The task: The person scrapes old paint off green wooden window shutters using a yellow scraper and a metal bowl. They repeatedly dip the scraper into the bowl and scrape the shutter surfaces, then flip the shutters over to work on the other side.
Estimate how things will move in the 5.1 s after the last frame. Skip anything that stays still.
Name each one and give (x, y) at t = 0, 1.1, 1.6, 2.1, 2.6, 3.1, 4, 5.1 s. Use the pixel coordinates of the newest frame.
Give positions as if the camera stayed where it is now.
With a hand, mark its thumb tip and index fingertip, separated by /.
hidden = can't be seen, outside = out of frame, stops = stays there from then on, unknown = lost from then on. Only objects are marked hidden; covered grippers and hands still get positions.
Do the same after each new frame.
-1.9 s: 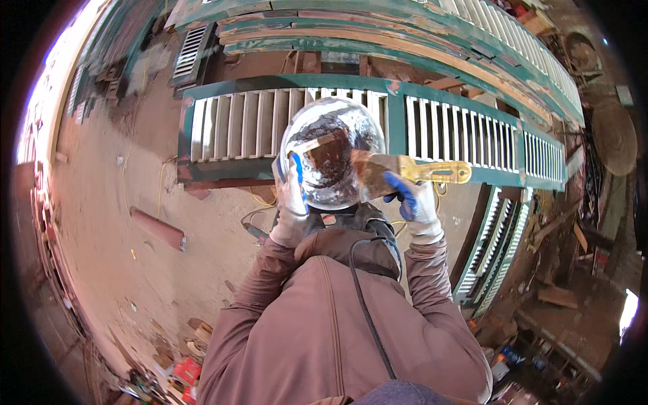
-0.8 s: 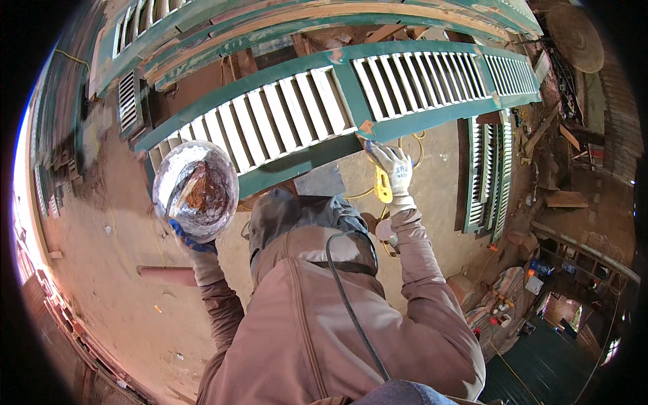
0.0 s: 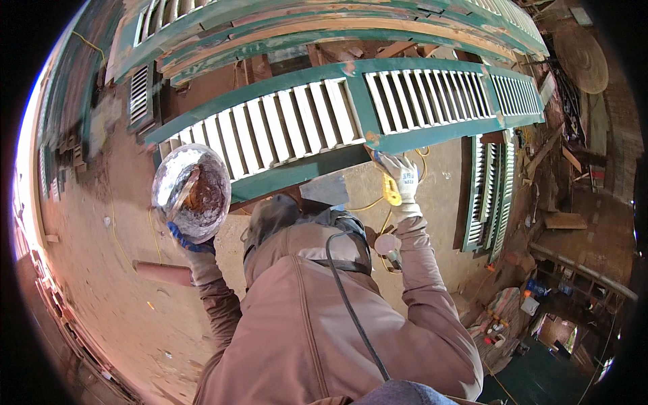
metal bowl of brown filler: (191, 192) (173, 268) (132, 234) (132, 221) (126, 216) (131, 217) (132, 217) (127, 213)
yellow-handled scraper: (388, 179) (220, 200) (209, 204) (194, 239) (199, 228) (188, 197) (184, 151) (183, 155)
left hand: (169, 221)/(178, 205) (172, 290)/(173, 271) (126, 260)/(129, 249) (120, 242)/(127, 230) (115, 236)/(120, 226) (121, 238)/(126, 228) (121, 237)/(127, 226) (118, 233)/(124, 222)
right hand: (385, 167)/(381, 152) (212, 197)/(200, 190) (210, 200)/(202, 184) (198, 224)/(193, 209) (199, 218)/(195, 202) (187, 189)/(182, 175) (187, 153)/(187, 144) (182, 157)/(181, 148)

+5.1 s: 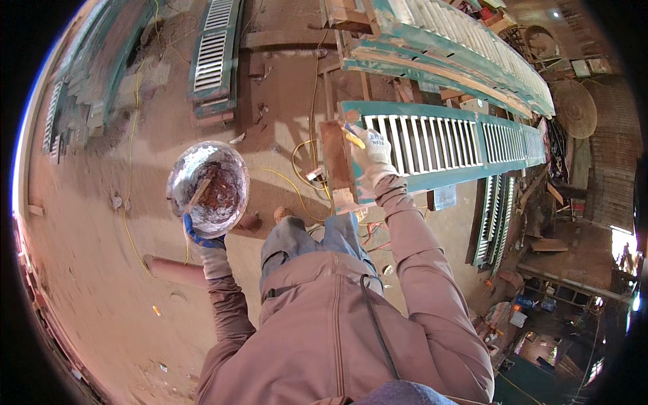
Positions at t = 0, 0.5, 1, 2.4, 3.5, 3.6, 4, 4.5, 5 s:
metal bowl of brown filler: (208, 189) (204, 203) (206, 188) (332, 122) (336, 113) (337, 114) (328, 102) (364, 125) (444, 145)
yellow-handled scraper: (352, 137) (349, 130) (393, 212) (433, 286) (419, 293) (417, 294) (415, 302) (407, 280) (371, 273)
left hand: (186, 217)/(195, 201) (184, 231)/(193, 215) (181, 210)/(183, 197) (285, 126)/(284, 114) (292, 122)/(293, 113) (294, 122)/(296, 114) (288, 116)/(293, 113) (309, 118)/(313, 120) (407, 117)/(405, 120)
right hand: (354, 138)/(350, 128) (355, 128)/(352, 120) (376, 211)/(383, 192) (434, 276)/(435, 268) (425, 286)/(421, 276) (424, 287)/(420, 277) (420, 295)/(419, 286) (409, 273)/(406, 263) (372, 262)/(365, 255)

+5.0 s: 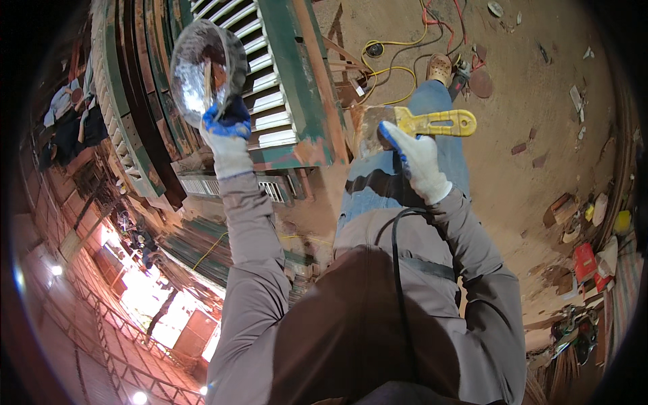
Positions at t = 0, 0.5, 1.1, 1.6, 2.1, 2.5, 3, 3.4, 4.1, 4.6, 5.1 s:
metal bowl of brown filler: (208, 73) (209, 58) (209, 58) (206, 60) outside outside stops
yellow-handled scraper: (413, 124) (393, 155) (409, 143) (425, 105) outside outside outside outside outside outside outside
left hand: (213, 106)/(222, 94) (217, 110)/(211, 105) (239, 98)/(230, 97) (194, 108)/(216, 100) (180, 41)/(200, 33) outside/(195, 3) outside/(197, 15) outside/(204, 5) outside/(202, 3) outside/(205, 2) outside/(205, 3)
right hand: (388, 127)/(382, 129) (367, 158)/(359, 149) (384, 141)/(382, 132) (404, 120)/(388, 103) outside outside outside outside outside outside outside

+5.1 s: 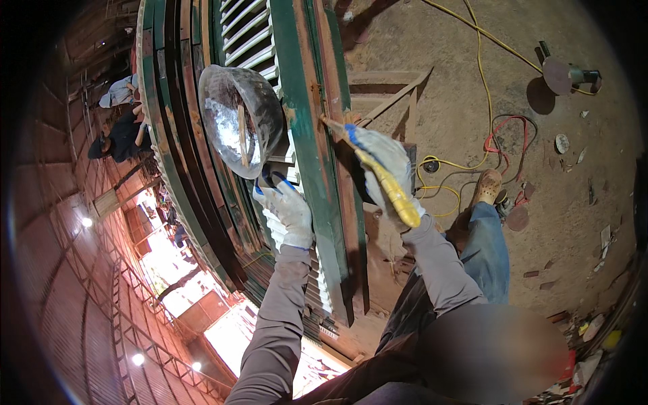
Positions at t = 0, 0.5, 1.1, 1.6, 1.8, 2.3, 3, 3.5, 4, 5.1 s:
metal bowl of brown filler: (240, 120) (240, 120) (240, 120) (240, 120) (240, 120) (240, 120) (250, 134) (216, 73) outside hidden
yellow-handled scraper: (373, 169) (376, 152) (376, 124) (414, 150) (390, 117) (398, 55) outside outside outside hidden
left hand: (279, 179)/(267, 174) (277, 184)/(265, 178) (280, 182)/(268, 175) (279, 174)/(266, 173) (280, 175)/(266, 172) (291, 189)/(269, 186) (251, 200)/(261, 186) (222, 143)/(234, 140) outside outside
right hand: (356, 152)/(352, 134) (355, 142)/(350, 120) (357, 125)/(348, 104) (390, 141)/(387, 121) (365, 111)/(361, 94) (362, 62)/(358, 46) outside outside outside unknown

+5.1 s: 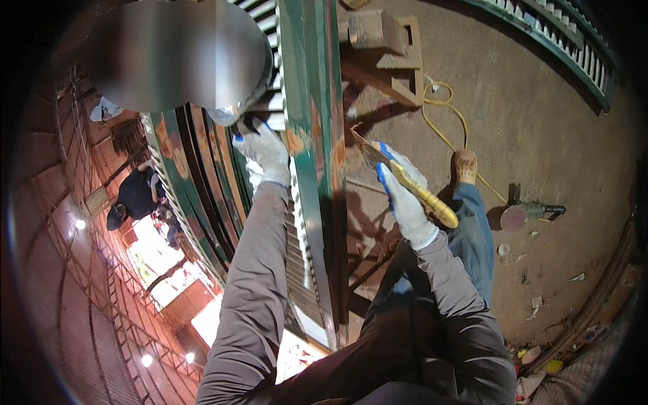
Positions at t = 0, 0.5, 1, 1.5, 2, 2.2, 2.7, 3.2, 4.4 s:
yellow-handled scraper: (403, 177) (430, 30) outside outside outside outside outside outside outside
left hand: (256, 121)/(249, 122) (263, 118)/(238, 125) (317, 20)/(305, 1) outside stops
right hand: (381, 171)/(379, 149) (404, 45)/(397, 16) outside outside outside outside outside outside outside

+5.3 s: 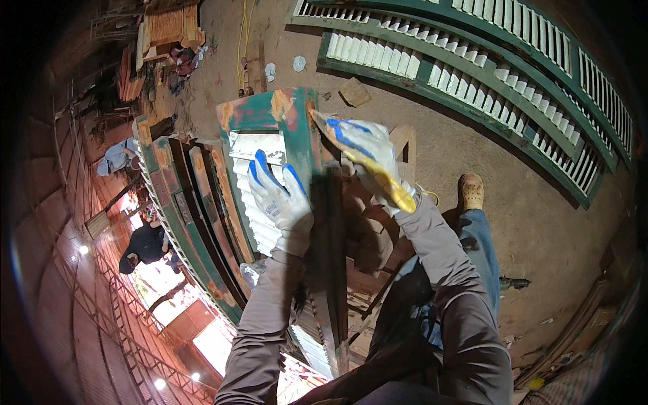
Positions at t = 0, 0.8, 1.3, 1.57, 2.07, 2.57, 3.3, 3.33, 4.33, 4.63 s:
yellow-handled scraper: (362, 162) (360, 174) (360, 158) (379, 186) (346, 158) (341, 213) (357, 177) (355, 178) (345, 169) (376, 185)
right hand: (345, 154)/(337, 136) (335, 164)/(332, 153) (337, 147)/(331, 131) (351, 176)/(345, 161) (331, 157)/(326, 153) (328, 207)/(317, 203) (340, 162)/(337, 146) (336, 164)/(333, 149) (328, 157)/(326, 141) (340, 169)/(338, 153)

